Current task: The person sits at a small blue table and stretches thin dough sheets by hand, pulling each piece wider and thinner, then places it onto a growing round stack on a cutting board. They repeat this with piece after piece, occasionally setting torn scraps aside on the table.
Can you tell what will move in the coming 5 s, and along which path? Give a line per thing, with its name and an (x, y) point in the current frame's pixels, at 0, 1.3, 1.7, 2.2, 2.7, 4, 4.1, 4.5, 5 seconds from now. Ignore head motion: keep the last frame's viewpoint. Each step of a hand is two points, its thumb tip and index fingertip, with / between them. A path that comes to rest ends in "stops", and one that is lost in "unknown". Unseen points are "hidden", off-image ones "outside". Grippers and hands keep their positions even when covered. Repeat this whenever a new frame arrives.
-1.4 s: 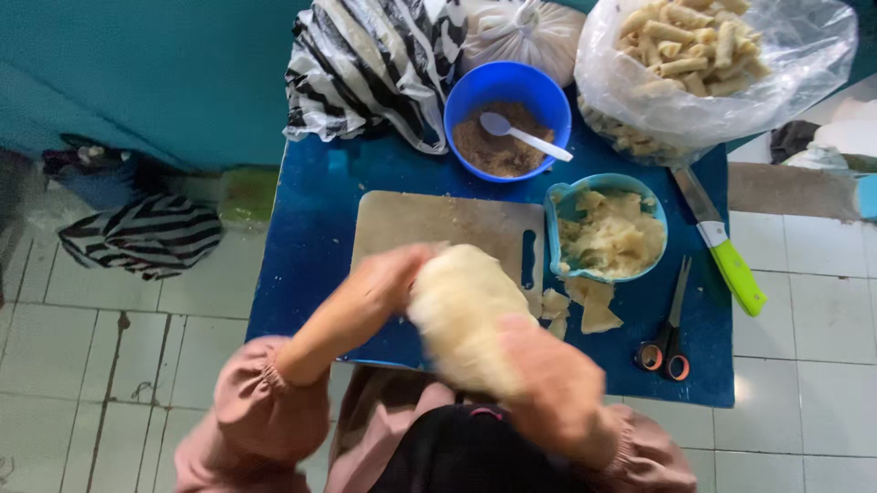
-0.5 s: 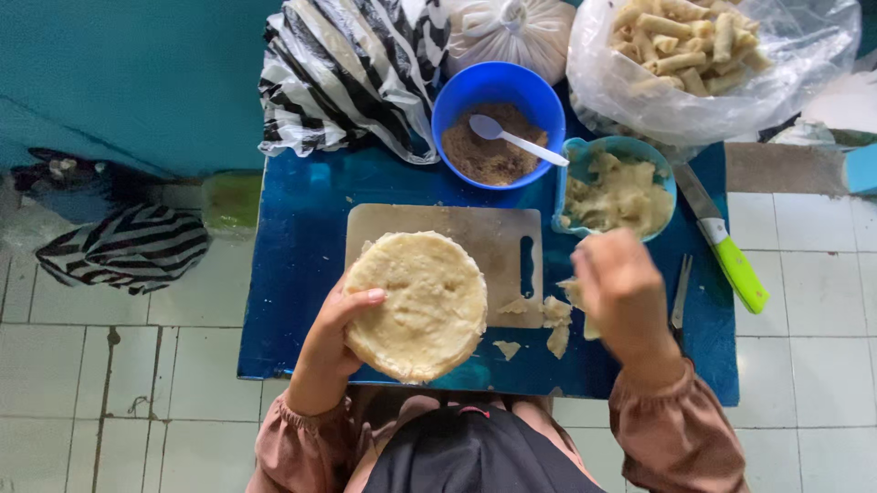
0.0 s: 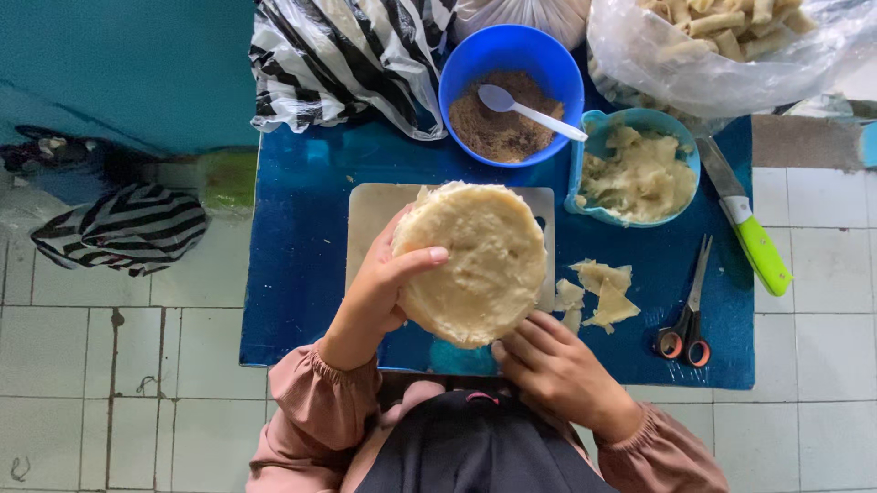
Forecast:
stack of round dough sheets: (470, 263) (430, 245) (418, 244) (395, 256) (393, 244) stops
thin bunch of dough sheets: hidden hidden hidden (510, 229) (604, 264) (483, 261) (482, 268) (484, 274) (500, 275)
left hand: (442, 252)/(450, 203) (401, 259)/(393, 262) (408, 265)/(407, 258) (424, 276)/(419, 266) (430, 284)/(429, 265) (449, 313)/(453, 309) (449, 314)/(452, 309) (444, 311)/(450, 299) (437, 296)/(452, 287)
right hand: (521, 374)/(504, 351) (604, 286)/(606, 268) (420, 278)/(437, 259) (553, 226)/(549, 219) (636, 261)/(630, 253) (463, 318)/(473, 293) (479, 305)/(481, 291) (515, 284)/(515, 279) (592, 270)/(587, 263)

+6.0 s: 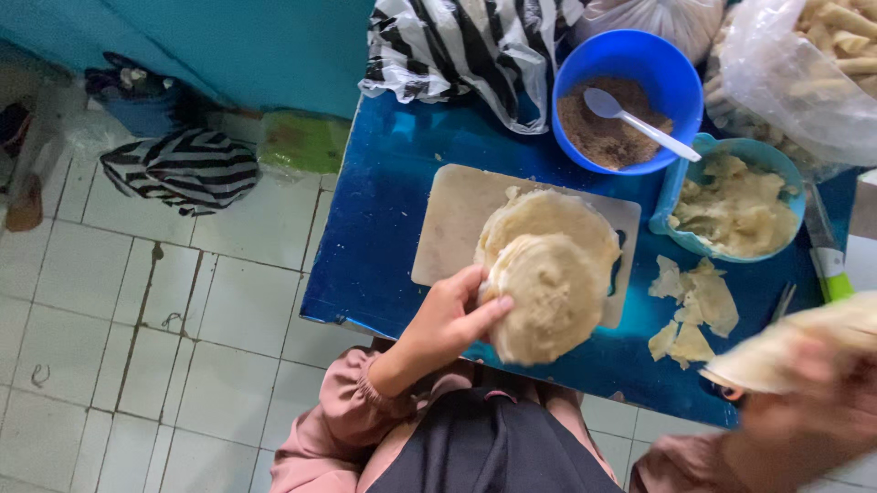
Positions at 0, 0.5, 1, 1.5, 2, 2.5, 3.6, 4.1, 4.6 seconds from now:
thin bunch of dough sheets: (543, 299) (480, 325) (568, 306) (527, 294) (452, 283) (506, 289) (710, 336) (701, 336) (543, 279)
lacy perforated dough sheet: hidden hidden hidden hidden hidden hidden (432, 277) (393, 252) (393, 252)
left hand: (508, 301)/(501, 297) (482, 334)/(480, 313) (550, 346)/(561, 308) (464, 290)/(474, 279) (422, 289)/(429, 271) (500, 320)/(503, 303) (395, 246)/(391, 221) (355, 226)/(326, 192) (522, 308)/(536, 273)
right hand: (782, 336)/(818, 318) (580, 313)/(590, 297) (596, 329)/(586, 314) (657, 302)/(640, 295) (625, 295)/(629, 281) (535, 333)/(532, 313) (766, 362)/(762, 330) (754, 358)/(762, 351) (546, 307)/(548, 288)

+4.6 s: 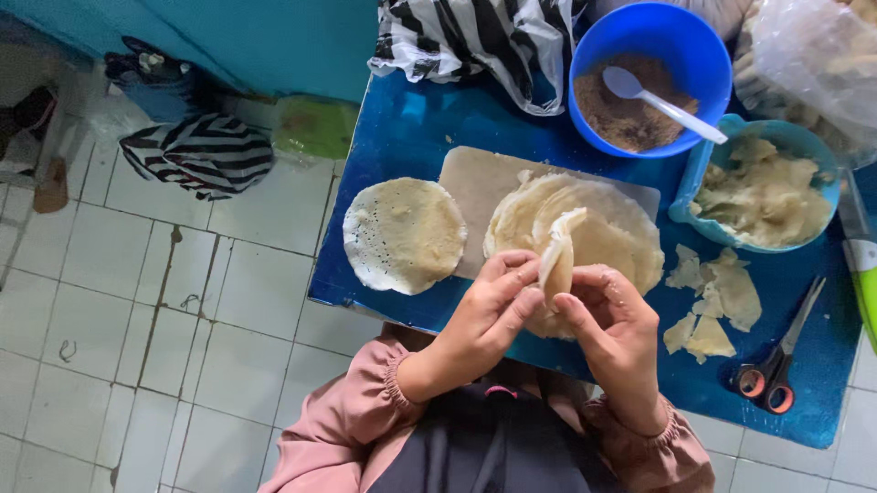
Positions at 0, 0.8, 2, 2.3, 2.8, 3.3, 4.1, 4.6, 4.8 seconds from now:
thin round dough sheet: hidden (656, 290) (556, 299) (571, 290) (580, 297) (577, 311) (561, 340) (634, 324) (677, 315)
thin round dough sheet: hidden hidden hidden hidden hidden hidden hidden (533, 288) (550, 282)
left hand: (535, 297)/(550, 261) (496, 242)/(498, 231) (522, 296)/(535, 283) (534, 309)/(541, 302) (547, 326)/(554, 316) (558, 330)/(560, 317) (560, 326)/(552, 301) (503, 250)/(515, 247) (506, 240)/(519, 237)
right hand: (560, 297)/(563, 277) (731, 321)/(732, 320) (573, 313)/(570, 303) (553, 322)/(569, 301) (564, 329)/(572, 315) (578, 327)/(579, 316) (581, 323)/(582, 306) (700, 330)/(700, 321) (755, 337)/(743, 340)

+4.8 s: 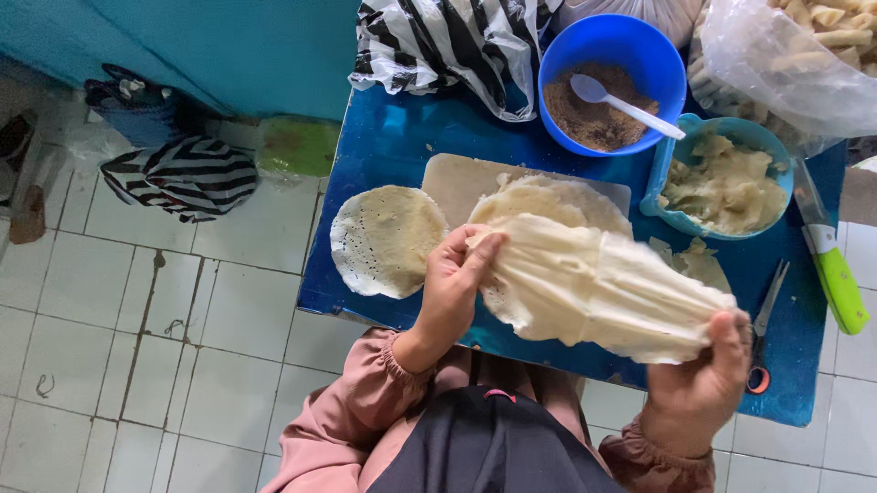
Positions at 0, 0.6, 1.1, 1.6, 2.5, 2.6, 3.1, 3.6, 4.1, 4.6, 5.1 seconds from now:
thin round dough sheet: (655, 301) (719, 331) (433, 297) (340, 202) (349, 226) (349, 226) (349, 226) (349, 226) hidden hidden hidden
thin round dough sheet: (534, 278) (543, 240) (543, 240) (543, 240) (543, 240) (543, 240) (530, 245) (445, 266) (391, 220) (377, 224) (377, 224)
left hand: (490, 239)/(502, 236) (548, 263)/(531, 198) (421, 287)/(431, 274) (346, 229)/(343, 219) (329, 270)/(331, 263) (332, 268)/(330, 257) (503, 231)/(496, 213) (398, 243)/(398, 235) (352, 195)/(343, 179) (335, 197)/(316, 174) (496, 272)/(498, 249)
right hand: (729, 319)/(718, 322) (744, 327)/(748, 319) (488, 257)/(484, 255) (413, 229)/(406, 219) (458, 266)/(451, 256) (507, 251)/(508, 233) (537, 270)/(528, 252) (477, 250)/(469, 238) (417, 184)/(421, 184) (464, 196)/(472, 189) (552, 259)/(546, 253)

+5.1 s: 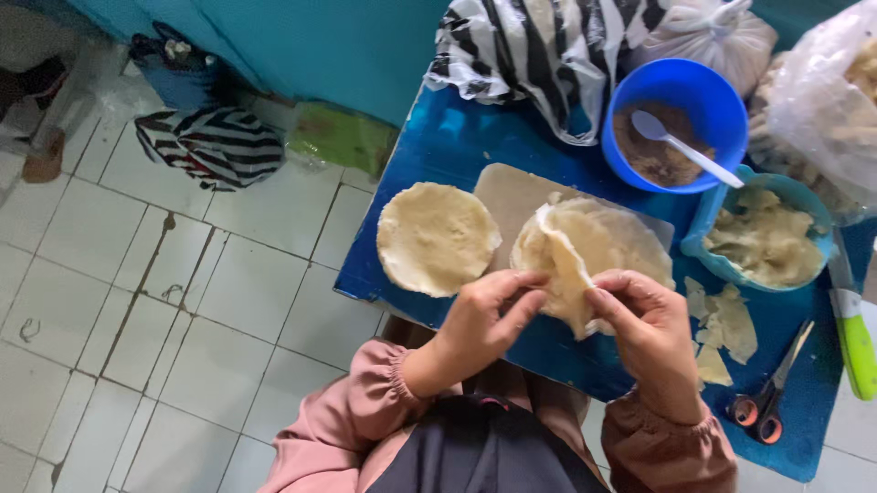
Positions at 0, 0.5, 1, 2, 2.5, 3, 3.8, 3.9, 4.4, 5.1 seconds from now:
thin round dough sheet: (567, 271) (576, 280) (582, 275) (449, 294) (438, 231) (441, 231) (436, 239) stops
thin round dough sheet: hidden hidden hidden hidden hidden hidden hidden hidden (611, 264) (594, 276)
left hand: (542, 297)/(545, 275) (538, 285)/(548, 269) (508, 266)/(528, 259) (443, 259)/(445, 245) (415, 192)/(411, 187) (417, 194)/(413, 191) (464, 259)/(463, 251) (508, 279)/(508, 269) (554, 284)/(554, 277) (574, 311)/(573, 300)
right hand: (591, 293)/(585, 286) (620, 290)/(608, 285) (610, 286)/(600, 266) (487, 289)/(465, 253) (477, 210)/(479, 211) (479, 211)/(484, 210) (561, 310)/(580, 293) (574, 310)/(589, 286) (578, 286)/(589, 281) (589, 309)/(586, 303)

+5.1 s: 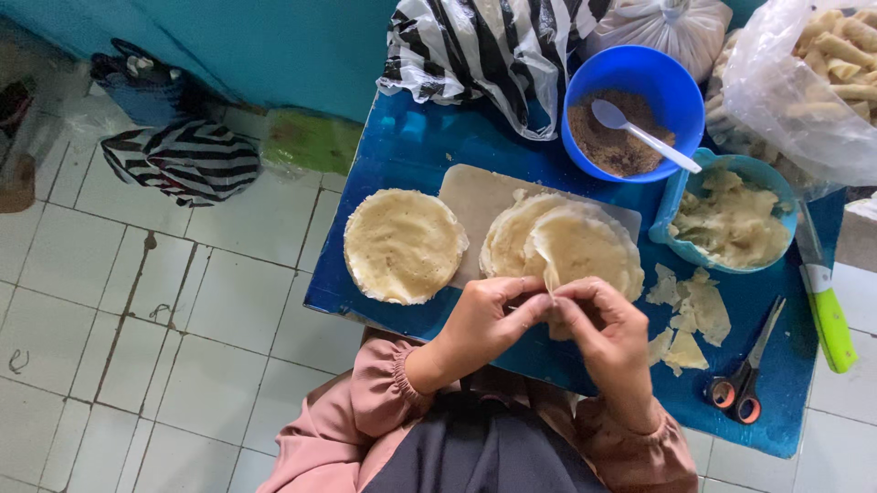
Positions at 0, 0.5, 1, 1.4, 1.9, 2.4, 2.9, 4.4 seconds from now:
thin round dough sheet: (565, 268) (562, 268) (574, 271) (568, 273) (573, 289) (643, 287) (625, 295) (402, 233)
left hand: (546, 305)/(546, 294) (538, 295)/(535, 287) (539, 298)/(545, 293) (548, 305)/(537, 267) (559, 306)/(561, 292) (512, 259)/(522, 255) (539, 300)/(523, 233) (359, 281)/(384, 268)
right hand: (563, 301)/(559, 296) (564, 304)/(561, 298) (567, 295)/(562, 281) (568, 307)/(564, 301) (564, 308)/(580, 279) (720, 306)/(705, 280) (661, 322)/(648, 314) (493, 273)/(483, 260)

